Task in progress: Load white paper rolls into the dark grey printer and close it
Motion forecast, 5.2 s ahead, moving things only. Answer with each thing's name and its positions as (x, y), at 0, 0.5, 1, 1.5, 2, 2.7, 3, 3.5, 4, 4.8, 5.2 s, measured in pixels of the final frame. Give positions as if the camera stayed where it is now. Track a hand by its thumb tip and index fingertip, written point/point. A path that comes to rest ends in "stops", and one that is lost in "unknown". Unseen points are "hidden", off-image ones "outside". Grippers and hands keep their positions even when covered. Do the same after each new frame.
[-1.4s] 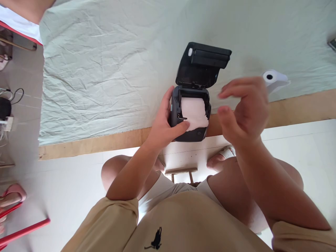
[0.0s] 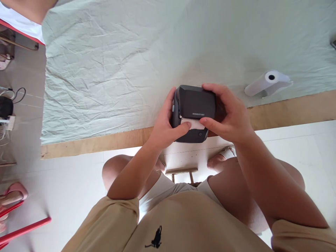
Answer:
thin white paper roll with wide core: hidden hidden hidden (194, 106) (200, 112) (218, 94) (224, 88) stops
white paper roll with narrow core: (262, 83) (262, 83) (262, 83) (262, 83) (262, 83) (262, 83) (262, 83) (262, 80) (293, 64) (191, 111) (195, 114)
left hand: (193, 119)/(176, 87) (185, 105)/(182, 95) (173, 94)/(180, 98) (182, 96)/(186, 95) (187, 105)/(193, 98) (182, 96)/(179, 90) (183, 97)/(180, 90) (183, 96)/(181, 89) (183, 99)/(181, 90) (189, 113)/(184, 91) (196, 124)/(183, 91)
right hand: (196, 121)/(197, 90) (194, 117)/(195, 90) (199, 117)/(200, 88) (219, 94)/(228, 96) (202, 114)/(199, 113) unknown

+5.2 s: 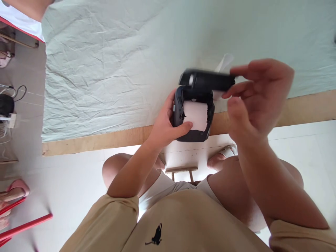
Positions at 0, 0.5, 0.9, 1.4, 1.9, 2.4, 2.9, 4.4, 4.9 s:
white paper roll with narrow core: (196, 113) hidden hidden hidden hidden hidden hidden (269, 74) (272, 73)
left hand: (196, 122)/(183, 89) (188, 110)/(187, 100) (187, 107)/(187, 96) (188, 108)/(186, 100) (189, 105)/(187, 100) (171, 92)/(180, 103) (176, 93)/(183, 102) (183, 94)/(185, 93) (183, 94)/(186, 93)
right hand: (225, 100)/(234, 84) (198, 113)/(200, 90) (196, 112)/(200, 88) (196, 114)/(201, 86) (197, 115)/(200, 88) (193, 121)/(201, 80) (197, 117)/(206, 81) (250, 83)/(269, 59) (215, 97)/(220, 79)

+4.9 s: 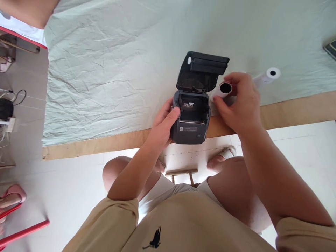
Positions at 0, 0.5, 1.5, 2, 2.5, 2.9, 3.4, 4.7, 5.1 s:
thin white paper roll with wide core: (222, 92) (220, 95) (218, 98) (198, 104) (192, 112) (192, 113) (193, 115) hidden (191, 110)
left hand: (181, 98)/(184, 96) (182, 98)/(184, 97) (181, 99)/(185, 98) (186, 106)/(185, 95) (192, 120)/(181, 94) (193, 124)/(179, 91) (195, 124)/(179, 91) (166, 96)/(170, 114) (182, 103)/(184, 105)
right hand: (212, 99)/(217, 83) (215, 106)/(214, 87) (213, 102)/(210, 87) (199, 105)/(194, 105) (211, 113)/(207, 107) (199, 116)/(225, 68) (213, 112)/(232, 59) (192, 121)/(197, 92) (214, 98)/(218, 106)

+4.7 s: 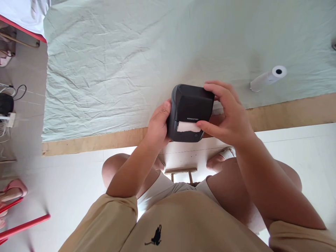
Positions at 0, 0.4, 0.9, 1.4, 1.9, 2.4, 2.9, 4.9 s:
thin white paper roll with wide core: hidden (193, 108) (199, 113) (235, 91) (225, 87) stops
white paper roll with narrow core: (269, 78) (269, 78) (269, 78) (269, 78) (269, 78) (247, 82) (192, 100) hidden
left hand: (168, 94)/(171, 113) (184, 102)/(186, 103) (188, 106)/(191, 106) (181, 97)/(187, 102) (181, 99)/(187, 101) (180, 98)/(186, 101) (188, 108)/(187, 103) (169, 95)/(181, 107)
right hand: (194, 121)/(200, 90) (217, 97)/(221, 105) (204, 119)/(195, 108) (216, 98)/(222, 91) (268, 77)/(278, 50) (238, 89)/(245, 61) (202, 105)/(195, 112) (195, 120)/(205, 90)

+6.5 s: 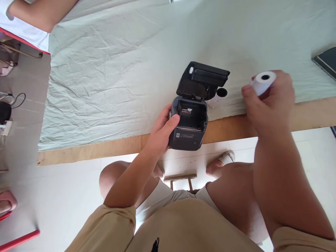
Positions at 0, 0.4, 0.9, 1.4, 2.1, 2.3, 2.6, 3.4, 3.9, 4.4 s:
thin white paper roll with wide core: (218, 97) (218, 97) (218, 103) (217, 98) (192, 111) (192, 112) (191, 115) (191, 124) hidden hidden
white paper roll with narrow core: (261, 84) (244, 88) stops
left hand: (180, 108)/(183, 107) (180, 109)/(181, 104) (180, 110)/(182, 107) (180, 111)/(182, 107) (184, 114)/(183, 104) (184, 115)/(185, 104) (184, 114)/(185, 105) (189, 132)/(174, 97) (187, 123)/(180, 105) (178, 113)/(182, 104)
right hand: (236, 91)/(244, 83) (229, 94)/(245, 75) (211, 108)/(210, 91) (210, 105)/(213, 84) (200, 113)/(192, 109) (200, 115)/(190, 112) (200, 114)/(190, 114) (212, 108)/(223, 79) (192, 122)/(193, 100) (190, 124)/(193, 99)

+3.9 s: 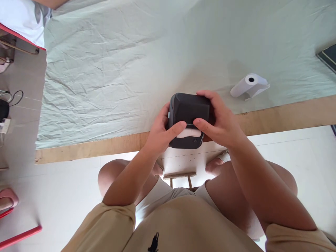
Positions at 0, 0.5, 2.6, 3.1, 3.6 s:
dark grey portable printer: (189, 119) (190, 119) (193, 113) (191, 110) (194, 115)
left hand: (186, 121)/(180, 102) (177, 110)/(181, 101) unknown
right hand: (191, 120)/(192, 97) (189, 122)/(192, 97) (197, 109)/(196, 93) (195, 101)/(194, 93) (199, 114)/(193, 94)

